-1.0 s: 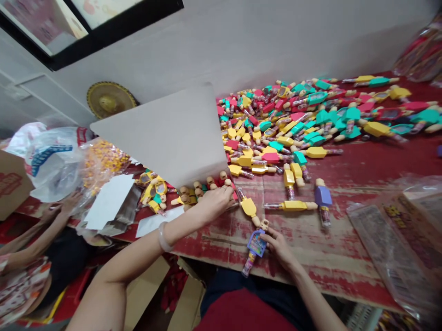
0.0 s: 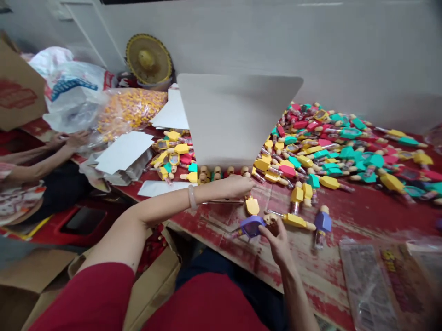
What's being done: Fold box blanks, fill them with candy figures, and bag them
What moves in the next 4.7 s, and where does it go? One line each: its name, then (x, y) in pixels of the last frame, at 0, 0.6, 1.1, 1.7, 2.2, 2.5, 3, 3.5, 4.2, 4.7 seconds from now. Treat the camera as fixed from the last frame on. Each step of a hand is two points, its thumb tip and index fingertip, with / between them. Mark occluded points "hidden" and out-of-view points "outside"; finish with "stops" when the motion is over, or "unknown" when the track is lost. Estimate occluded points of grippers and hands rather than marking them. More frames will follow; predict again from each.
printed candy display box: (227, 147) (225, 151) (234, 149) (224, 153) (228, 214) (223, 195) (223, 180) (223, 179) (216, 178) (244, 183)
purple candy figure: (251, 226) (228, 203) (226, 192) (226, 190) hidden hidden hidden hidden hidden hidden
left hand: (250, 192)/(252, 189) (208, 173)/(200, 160) (207, 173)/(201, 160) (202, 161)/(197, 149) (195, 213)/(189, 194) (198, 211)/(199, 209) (199, 193)/(197, 190) (200, 192)/(200, 190) (199, 192)/(200, 190) (214, 197)/(219, 191)
right hand: (259, 226)/(264, 217) (239, 207)/(234, 208) (238, 189)/(235, 176) (249, 174)/(255, 163) unknown

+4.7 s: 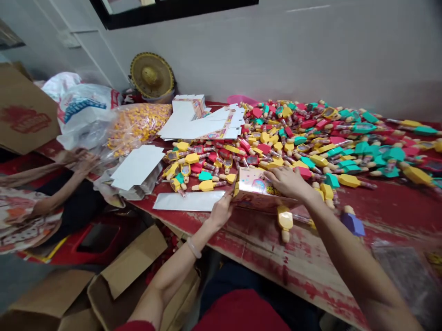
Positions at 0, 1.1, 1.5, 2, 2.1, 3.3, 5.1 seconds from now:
printed candy display box: (262, 190) (292, 207) stops
clear plastic bag: hidden (205, 178) (201, 174) (199, 165) (201, 165) (303, 228) (241, 252)
left hand: (231, 207)/(235, 200) (188, 149)/(190, 157) (191, 113)/(189, 128) (189, 98)/(189, 115) (188, 100)/(188, 115) (310, 193)/(292, 188) unknown
right hand: (260, 172)/(259, 168) (242, 174)/(242, 164) (218, 179)/(218, 175) (230, 172)/(234, 151) (224, 172)/(225, 160) (348, 155)/(319, 145) (336, 178)/(328, 199)

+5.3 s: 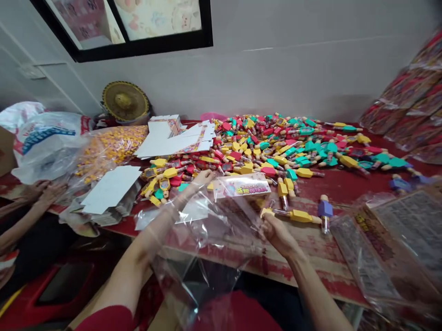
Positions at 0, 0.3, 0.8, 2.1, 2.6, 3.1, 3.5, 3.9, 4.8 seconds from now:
printed candy display box: (241, 195) (241, 195) (245, 210) hidden (247, 258) (251, 250) (241, 194) (236, 197) (235, 195)
clear plastic bag: (204, 248) (221, 278) (190, 237) hidden (238, 270) (244, 261) (239, 203) (237, 207) (233, 212)
left hand: (216, 178)/(211, 185) (222, 213)/(216, 223) (233, 180)/(227, 185) unknown
right hand: (262, 215)/(260, 220) (287, 287)/(266, 264) (240, 262)/(235, 273) unknown

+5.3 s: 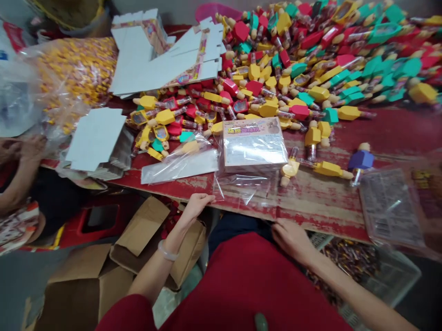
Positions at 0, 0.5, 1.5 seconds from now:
printed candy display box: (253, 146) (253, 146) (252, 172)
clear plastic bag: (251, 163) (251, 163) (253, 175)
left hand: (216, 195)/(213, 203) (205, 184)/(215, 178) (214, 181)/(210, 193)

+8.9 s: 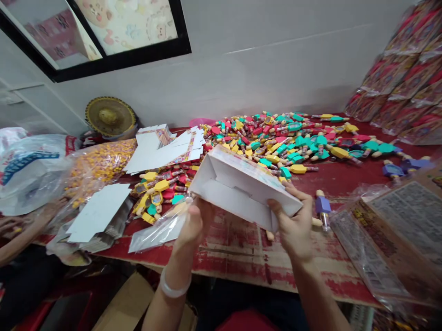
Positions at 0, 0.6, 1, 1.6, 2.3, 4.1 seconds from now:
printed candy display box: (242, 188) (235, 168) (228, 171) (224, 162) stops
cardboard insert: (99, 211) (99, 211) (99, 211) (89, 207) (218, 216) (227, 199)
right hand: (274, 197)/(288, 187) (272, 203)/(282, 192) (260, 213)/(260, 209) (251, 230)/(252, 227) (243, 211)/(234, 212) (251, 193)/(257, 193)

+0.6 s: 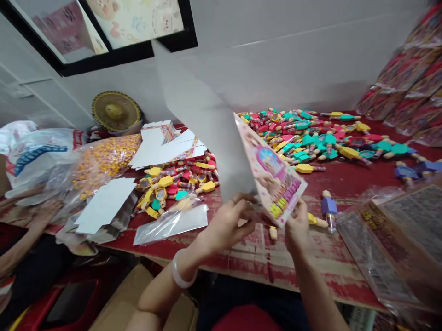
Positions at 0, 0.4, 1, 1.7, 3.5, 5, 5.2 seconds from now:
printed candy display box: (242, 165) (233, 169) (229, 158) stops
cardboard insert: (105, 204) (105, 204) (95, 200) (224, 213) (232, 197) hidden (226, 204)
yellow candy figure: (313, 219) (313, 219) (313, 219) (313, 219) (313, 219) (224, 196) (218, 189)
left hand: (250, 218)/(252, 210) (241, 213)/(242, 208) (128, 197)/(122, 196) (223, 217)/(218, 209) (213, 191)/(207, 190) unknown
right hand: (278, 202)/(287, 192) (265, 212)/(264, 208) (254, 228)/(255, 226) (247, 210)/(237, 210) (255, 191)/(261, 192) (235, 196)/(239, 195) (227, 191)/(231, 190)

